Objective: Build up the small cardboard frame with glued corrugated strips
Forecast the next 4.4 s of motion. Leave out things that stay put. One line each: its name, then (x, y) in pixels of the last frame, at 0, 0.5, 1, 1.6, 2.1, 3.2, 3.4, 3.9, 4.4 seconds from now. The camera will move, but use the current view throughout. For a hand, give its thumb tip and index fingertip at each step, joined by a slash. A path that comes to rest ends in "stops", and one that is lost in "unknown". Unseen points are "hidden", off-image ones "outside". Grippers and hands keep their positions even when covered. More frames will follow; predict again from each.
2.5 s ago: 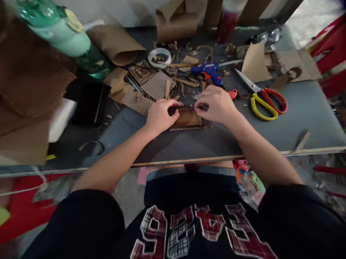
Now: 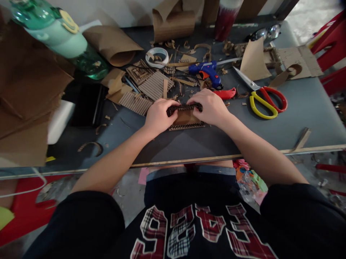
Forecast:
small rectangular cardboard frame: (186, 119) (186, 119) (186, 119) (186, 119) (186, 119) (186, 119) (186, 122) (193, 121) (205, 129)
narrow corrugated cardboard strip: (184, 107) (185, 107) (184, 106) (185, 103) (185, 104) (183, 107) (183, 108) (189, 92) (190, 83)
left hand: (176, 111)/(179, 106) (175, 110)/(178, 106) (176, 110)/(178, 101) (176, 105)/(175, 97) (179, 106)/(180, 103) (174, 107)/(181, 107) (175, 107)/(180, 104) (176, 103)/(185, 102) (188, 129)/(201, 128)
right hand: (197, 109)/(187, 106) (196, 107)/(193, 109) (193, 107)/(189, 104) (194, 107)/(188, 90) (193, 104)/(188, 104) (190, 109)/(188, 112) (192, 112)/(189, 113) (194, 96)/(195, 97) (196, 94)/(193, 89)

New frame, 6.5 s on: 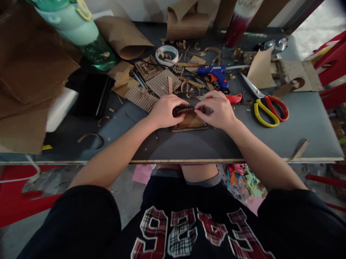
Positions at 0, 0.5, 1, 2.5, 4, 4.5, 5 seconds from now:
scissors with red and yellow handles: (263, 99) (263, 99) (263, 99) (263, 99) (263, 99) (285, 91) (219, 118)
left hand: (184, 114)/(189, 106) (182, 110)/(187, 104) (184, 111)/(188, 105) (186, 109)/(188, 108) (188, 100)/(186, 101) (185, 95)/(182, 100) (184, 94)/(183, 99)
right hand: (197, 109)/(195, 109) (197, 108)/(194, 111) (200, 108)/(195, 103) (212, 95)/(205, 95) (264, 113)/(273, 109) (268, 99)/(269, 111) (210, 132)/(229, 127)

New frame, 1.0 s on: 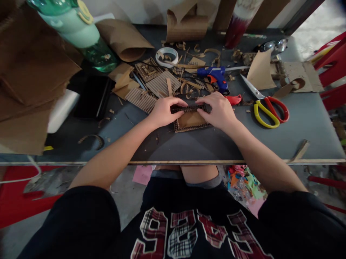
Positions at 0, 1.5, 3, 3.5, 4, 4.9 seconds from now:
narrow corrugated cardboard strip: (190, 108) (187, 108) (183, 107) hidden hidden hidden
scissors with red and yellow handles: (263, 99) (263, 99) (263, 100) (285, 92) (219, 119) (214, 113)
left hand: (183, 112)/(187, 107) (186, 110)/(187, 109) (187, 101)/(186, 103) (184, 96)/(181, 102) (183, 95)/(183, 100) (185, 97)/(184, 100)
right hand: (200, 109)/(194, 105) (212, 96)/(204, 97) (264, 114)/(273, 110) (267, 101)/(269, 112) (209, 134)/(229, 128) (203, 123)/(229, 127)

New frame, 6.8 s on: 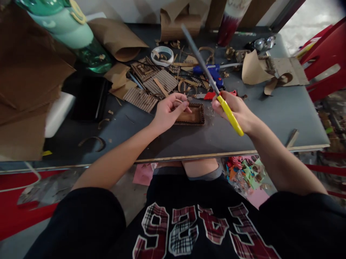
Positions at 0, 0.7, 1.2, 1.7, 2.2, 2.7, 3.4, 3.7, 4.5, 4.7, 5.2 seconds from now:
narrow corrugated cardboard strip: (181, 101) (177, 93) (176, 92) (167, 87) (173, 98) hidden hidden hidden hidden hidden hidden
scissors with red and yellow handles: (218, 96) (209, 112) (206, 112) (250, 91) (258, 92) stops
blue hot glue gun: (209, 71) (209, 71) (209, 71) (209, 71) (209, 71) (209, 73) (209, 75) (202, 82) (197, 85) (198, 87) (209, 85)
left hand: (190, 103)/(188, 103) (180, 94)/(183, 101) (183, 95)/(185, 100) (173, 87)/(174, 77) (181, 102)/(181, 100) (181, 122)/(182, 98) (177, 122)/(175, 102) stops
right hand: (206, 103)/(216, 109) (203, 123)/(216, 117) (200, 122)/(215, 121) (240, 98)/(256, 101) (241, 74)/(249, 77) unknown

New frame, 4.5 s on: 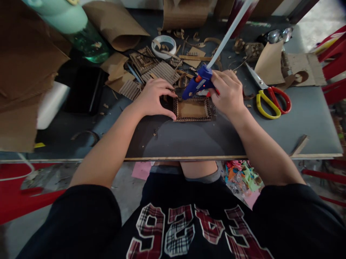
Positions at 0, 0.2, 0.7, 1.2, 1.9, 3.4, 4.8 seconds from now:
blue hot glue gun: (198, 81) (199, 82) (212, 81) (220, 78) (222, 80) (223, 84) (225, 82)
right hand: (210, 88)/(200, 73) (208, 87)/(199, 73) (214, 82)/(208, 67) (221, 77)/(216, 64) (230, 75)/(219, 67) (224, 84)/(216, 77) (222, 85)/(217, 71)

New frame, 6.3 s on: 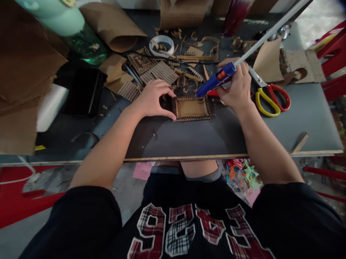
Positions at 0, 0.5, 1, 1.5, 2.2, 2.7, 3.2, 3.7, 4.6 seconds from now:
blue hot glue gun: (217, 79) (215, 79) (215, 81) (213, 83) (211, 85) (208, 95) (210, 88) (216, 79) (216, 84)
left hand: (176, 120)/(175, 100) (176, 120)/(174, 99) (176, 120)/(174, 99) (177, 120)/(176, 99) (178, 61)/(180, 75) (250, 42)/(228, 60) (233, 5)/(225, 42) (183, 113)/(185, 94) (182, 118)/(184, 97)
right hand: (213, 85)/(211, 63) (214, 84)/(209, 72) (216, 83)/(211, 77) unknown

